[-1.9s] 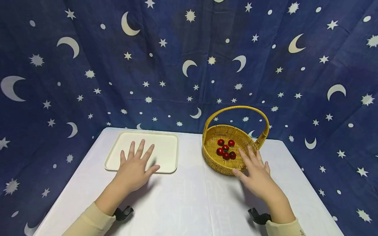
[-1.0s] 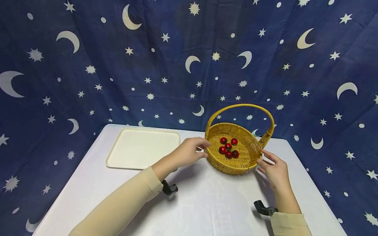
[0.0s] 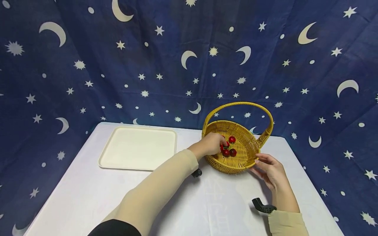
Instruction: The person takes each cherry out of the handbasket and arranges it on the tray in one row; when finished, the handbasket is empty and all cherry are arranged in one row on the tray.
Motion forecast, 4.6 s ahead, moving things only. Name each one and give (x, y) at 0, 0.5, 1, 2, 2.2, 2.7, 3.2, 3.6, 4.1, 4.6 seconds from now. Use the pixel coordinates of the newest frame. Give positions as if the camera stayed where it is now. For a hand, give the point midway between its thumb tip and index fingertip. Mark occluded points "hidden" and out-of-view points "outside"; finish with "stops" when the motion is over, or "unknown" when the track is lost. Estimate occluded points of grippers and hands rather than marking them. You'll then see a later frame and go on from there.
red cherry: (221, 149) (225, 154) (223, 158) (224, 147) (203, 141) (135, 137) (120, 143) stops
left hand: (224, 149) (224, 153) (223, 158) (227, 149) (205, 143) (137, 138) (121, 144) (121, 142) (130, 138) (169, 142)

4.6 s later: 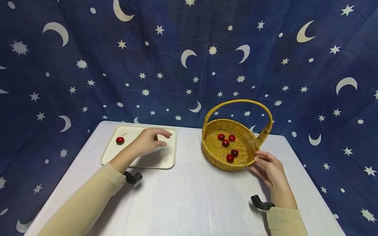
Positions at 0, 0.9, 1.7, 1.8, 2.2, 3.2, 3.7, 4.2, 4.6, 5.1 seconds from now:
red cherry: (230, 158) (230, 158) (230, 158) (230, 159) (231, 160) (182, 151) (137, 146) (130, 140) stops
left hand: (170, 140) (232, 149) (232, 158) (231, 160) (232, 161) (184, 153) (139, 148) (130, 142) (130, 141) (136, 135)

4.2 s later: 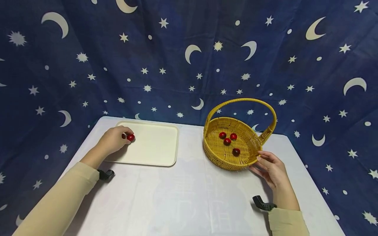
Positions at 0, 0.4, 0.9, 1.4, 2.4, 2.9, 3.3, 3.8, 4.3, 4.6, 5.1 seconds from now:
dark red cherry: (236, 152) (236, 152) (236, 152) (236, 152) (236, 152) (236, 152) (235, 152) (236, 150) (223, 149) (196, 146) (151, 136)
left hand: (131, 139) (131, 137) (137, 132) (168, 138) (232, 148) (238, 149) (238, 157) (239, 154) (227, 153) (200, 149) (155, 138)

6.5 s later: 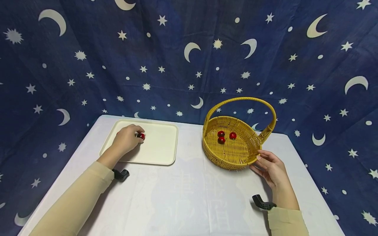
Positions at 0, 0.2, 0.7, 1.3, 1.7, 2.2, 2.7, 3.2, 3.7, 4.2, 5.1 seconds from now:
red cherry: (221, 140) (221, 140) (221, 140) (221, 140) (221, 140) (221, 140) (224, 141) (227, 142) (226, 147) (228, 148) (219, 142)
left hand: (144, 136) (142, 133) (152, 128) (197, 142) (220, 145) (228, 139) (226, 140) (227, 141) (227, 148) (229, 151) (221, 145)

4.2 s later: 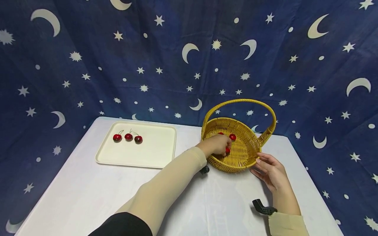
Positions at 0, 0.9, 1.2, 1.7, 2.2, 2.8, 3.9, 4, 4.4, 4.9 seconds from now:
red cherry: (227, 151) (218, 145) (188, 143) (150, 140) stops
left hand: (229, 154) (220, 148) (190, 146) (152, 142) (149, 141) (159, 139) (227, 144) (228, 143) stops

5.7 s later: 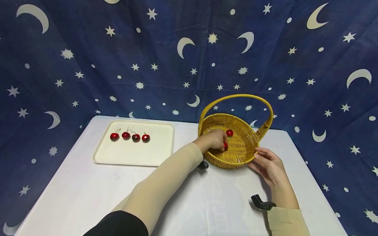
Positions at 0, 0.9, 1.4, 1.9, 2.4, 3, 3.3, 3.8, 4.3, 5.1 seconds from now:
red cherry: (225, 146) (215, 145) (167, 140) (156, 139) stops
left hand: (226, 149) (217, 148) (168, 142) (156, 142) (156, 142) (157, 140) (161, 136) (187, 144) (224, 142) (230, 132)

